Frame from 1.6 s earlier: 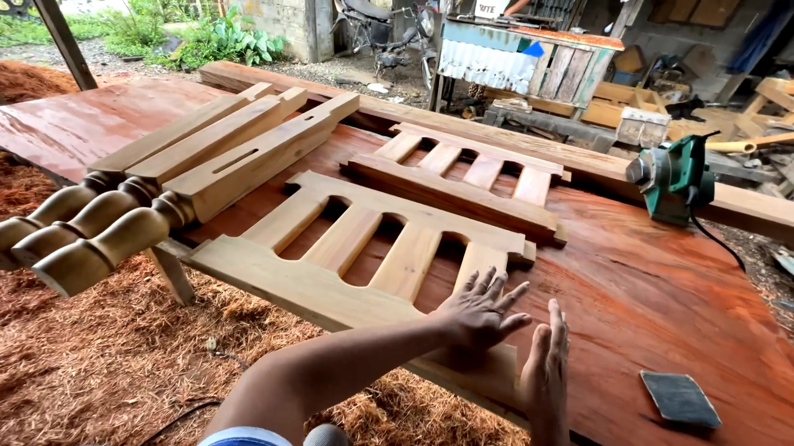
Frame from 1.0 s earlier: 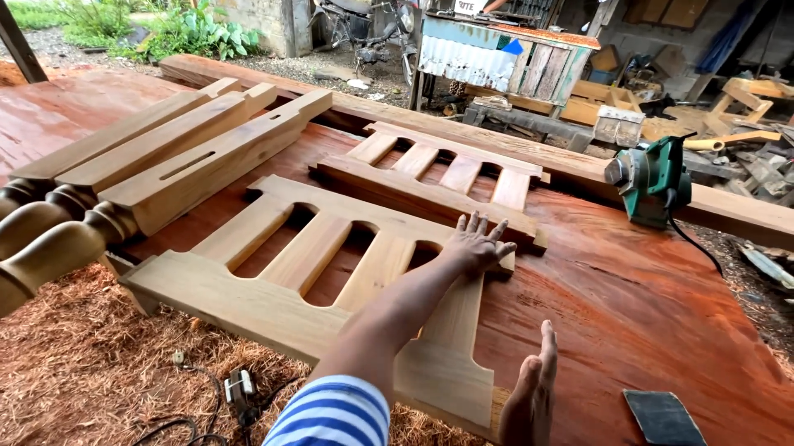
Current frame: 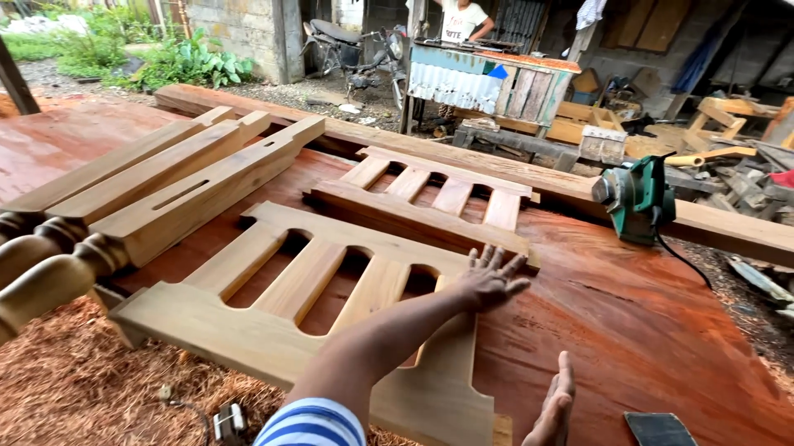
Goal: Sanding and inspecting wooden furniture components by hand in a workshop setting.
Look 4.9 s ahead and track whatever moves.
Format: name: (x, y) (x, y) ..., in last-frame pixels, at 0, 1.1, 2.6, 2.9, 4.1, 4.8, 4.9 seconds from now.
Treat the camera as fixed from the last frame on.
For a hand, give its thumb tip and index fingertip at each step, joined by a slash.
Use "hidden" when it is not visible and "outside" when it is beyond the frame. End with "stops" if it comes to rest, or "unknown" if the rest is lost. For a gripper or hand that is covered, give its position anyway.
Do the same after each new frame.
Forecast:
left hand: (528, 286)/(523, 254) (535, 392)/(547, 347) (500, 287)/(502, 257) (505, 275)/(505, 244) (527, 315)/(530, 279) (495, 440)/(498, 369) (492, 430)/(490, 362)
right hand: (572, 397)/(569, 356) (591, 408)/(581, 364) (583, 401)/(570, 354) (584, 398)/(572, 356) (593, 406)/(588, 366) outside/(666, 427) outside/(625, 416)

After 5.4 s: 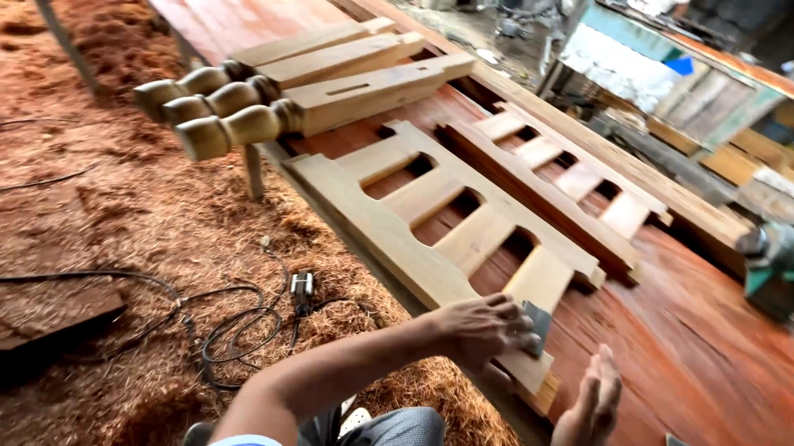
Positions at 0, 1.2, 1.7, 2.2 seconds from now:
folded dark grey sandpaper: (533, 326) (134, 287) (147, 250) hidden
left hand: (509, 390)/(531, 338) (150, 246)/(158, 251) (127, 255)/(138, 259) unknown
right hand: (594, 372)/(601, 349) (244, 283)/(257, 252) (200, 335)/(209, 307) (547, 405)/(559, 385)

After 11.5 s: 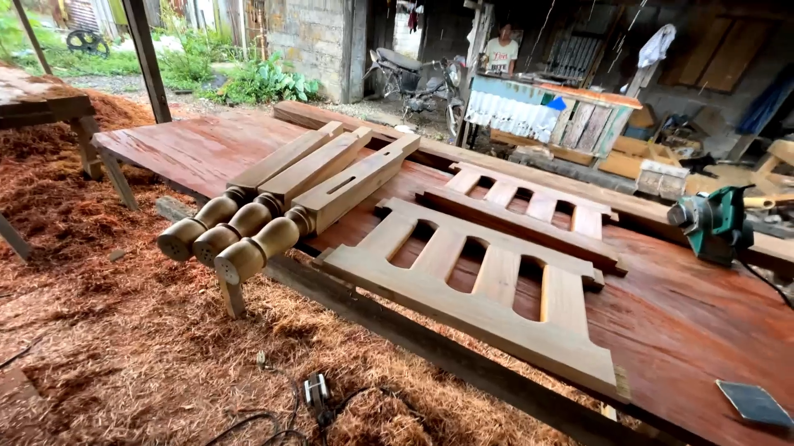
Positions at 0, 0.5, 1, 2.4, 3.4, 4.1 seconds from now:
folded dark grey sandpaper: hidden hidden outside (480, 295) stops

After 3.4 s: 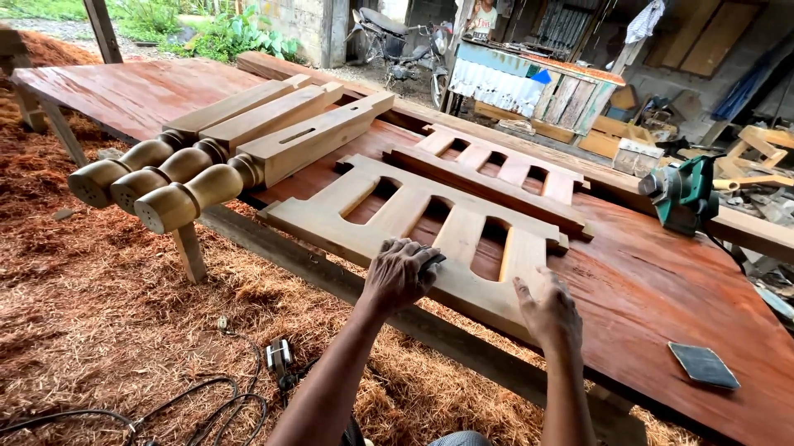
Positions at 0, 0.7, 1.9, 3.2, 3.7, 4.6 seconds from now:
large slatted wooden panel: (426, 230) (426, 230) (426, 230) (431, 242) (436, 259) (449, 258)
folded dark grey sandpaper: (429, 261) (427, 262) hidden hidden (439, 302) (439, 319)
left hand: (434, 266)/(435, 251) (436, 268)/(430, 248) (438, 269)/(434, 257) (442, 279)/(435, 272) (457, 316)/(440, 294) (453, 334)/(441, 300)
right hand: (516, 280)/(544, 270) (515, 279)/(536, 271) (516, 299)/(540, 291) (519, 313)/(544, 295) (558, 354)/(586, 326) (582, 375)/(597, 383)

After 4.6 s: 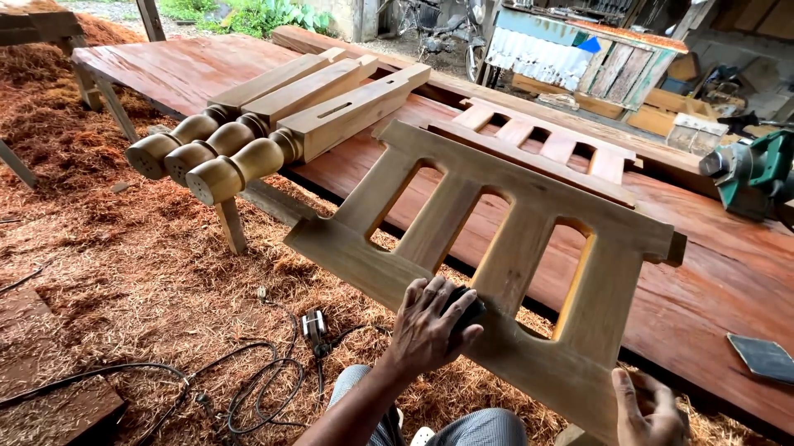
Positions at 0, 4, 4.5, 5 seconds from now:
large slatted wooden panel: (478, 245) hidden (499, 355) (499, 355)
folded dark grey sandpaper: (464, 308) (394, 355) (321, 331) (223, 386)
left hand: (479, 324)/(468, 288) (388, 349)/(393, 332) (294, 326)/(297, 317) (200, 371)/(218, 362)

